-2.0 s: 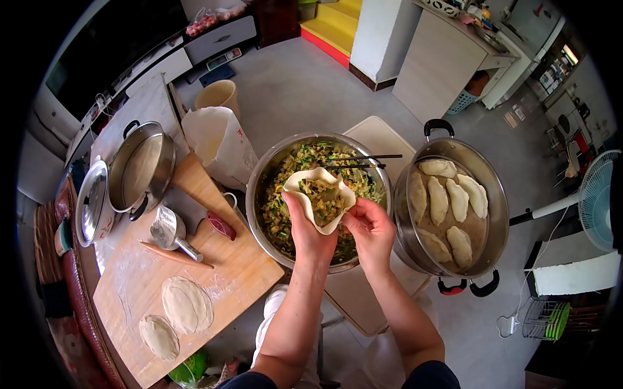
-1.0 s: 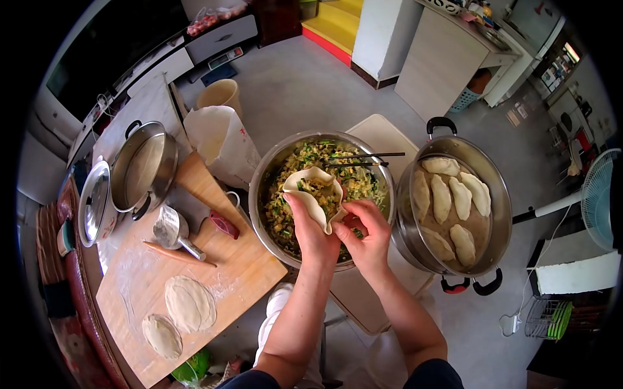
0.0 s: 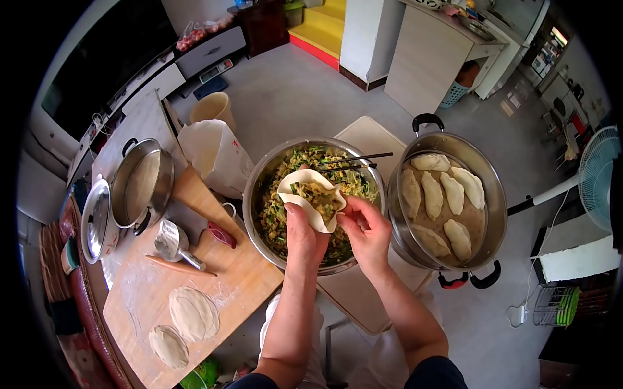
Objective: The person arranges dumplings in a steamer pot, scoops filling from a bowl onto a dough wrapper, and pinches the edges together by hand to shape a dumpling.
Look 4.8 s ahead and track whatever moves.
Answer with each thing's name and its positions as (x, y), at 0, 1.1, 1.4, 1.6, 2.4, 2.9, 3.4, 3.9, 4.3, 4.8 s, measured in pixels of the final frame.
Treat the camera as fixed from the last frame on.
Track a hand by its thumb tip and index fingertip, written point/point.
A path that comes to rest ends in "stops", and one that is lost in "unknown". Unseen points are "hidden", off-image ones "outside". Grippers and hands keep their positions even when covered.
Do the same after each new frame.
dumpling with vegetable filling: (311, 198) (309, 192) (313, 195) (312, 198) (314, 196) (321, 202) (317, 209) (321, 206) (319, 210) (319, 214)
left hand: (279, 205)/(304, 172) (337, 217)/(294, 164) (337, 221)/(302, 163) (334, 224)/(302, 164) (334, 208)/(302, 164) (340, 218)/(313, 165) (338, 234)/(327, 181) (342, 224)/(328, 181) (338, 225)/(330, 189) (336, 231)/(328, 194)
right hand: (338, 216)/(343, 206) (341, 216)/(343, 206) (346, 214)/(348, 206) (344, 215)/(347, 202) (348, 212)/(350, 205) (351, 213)/(355, 208) (345, 214)/(346, 209) stops

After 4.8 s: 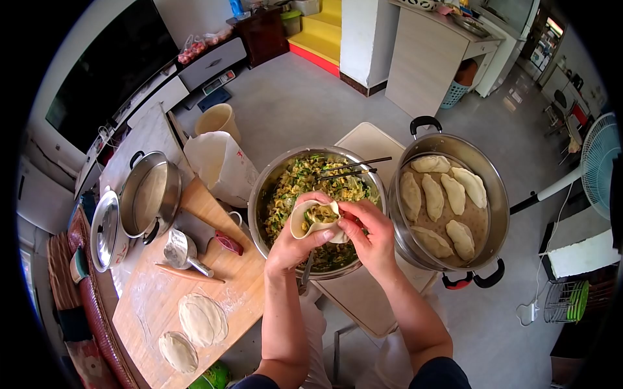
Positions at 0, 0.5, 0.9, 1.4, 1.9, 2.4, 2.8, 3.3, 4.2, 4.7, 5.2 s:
dumpling with vegetable filling: (317, 220) (325, 223) (328, 221) (327, 221) (329, 219) (325, 224) (330, 220) (342, 214) (343, 220) (331, 209) (332, 210)
left hand: (334, 235)/(326, 200) (342, 235)/(333, 205) (344, 230)/(338, 214) (333, 227)/(326, 201) (339, 225)/(332, 196) (334, 231)/(334, 206) (330, 232)/(332, 191) (354, 231)/(339, 171) (345, 228)/(349, 200) (330, 215)/(334, 188) (330, 214)/(332, 189)
right hand: (340, 221)/(342, 203) (346, 218)/(345, 207) (349, 215)/(350, 212) (348, 214)/(349, 210) (345, 216)/(350, 213) (343, 219)/(345, 207) (349, 214)/(354, 212) (359, 211)/(361, 206) (361, 211)/(361, 203) (355, 214)/(361, 208) (355, 214)/(358, 204)

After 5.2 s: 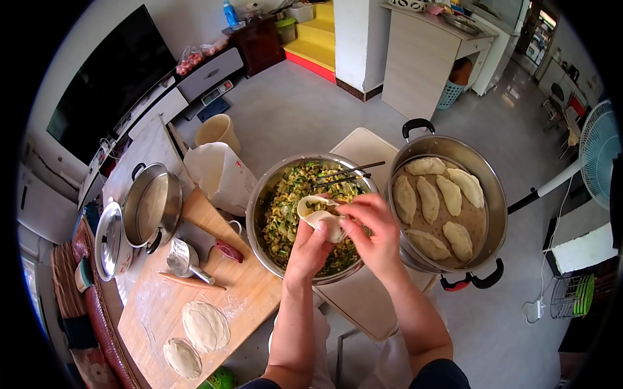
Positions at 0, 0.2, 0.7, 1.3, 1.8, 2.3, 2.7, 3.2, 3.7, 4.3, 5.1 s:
dumpling with vegetable filling: (322, 217) (322, 216) (323, 215) (327, 217) (330, 218) (333, 217) (330, 221) (333, 220) (334, 221) (335, 224) (341, 228)
left hand: (320, 220)/(324, 196) (314, 219)/(323, 193) (326, 217)/(325, 192) (329, 221)/(329, 196) (336, 219)/(332, 194) (338, 220)/(333, 192) (328, 222)/(335, 199) (323, 218)/(334, 196) (325, 217)/(338, 202) (330, 220)/(337, 202) (333, 222)/(342, 203)

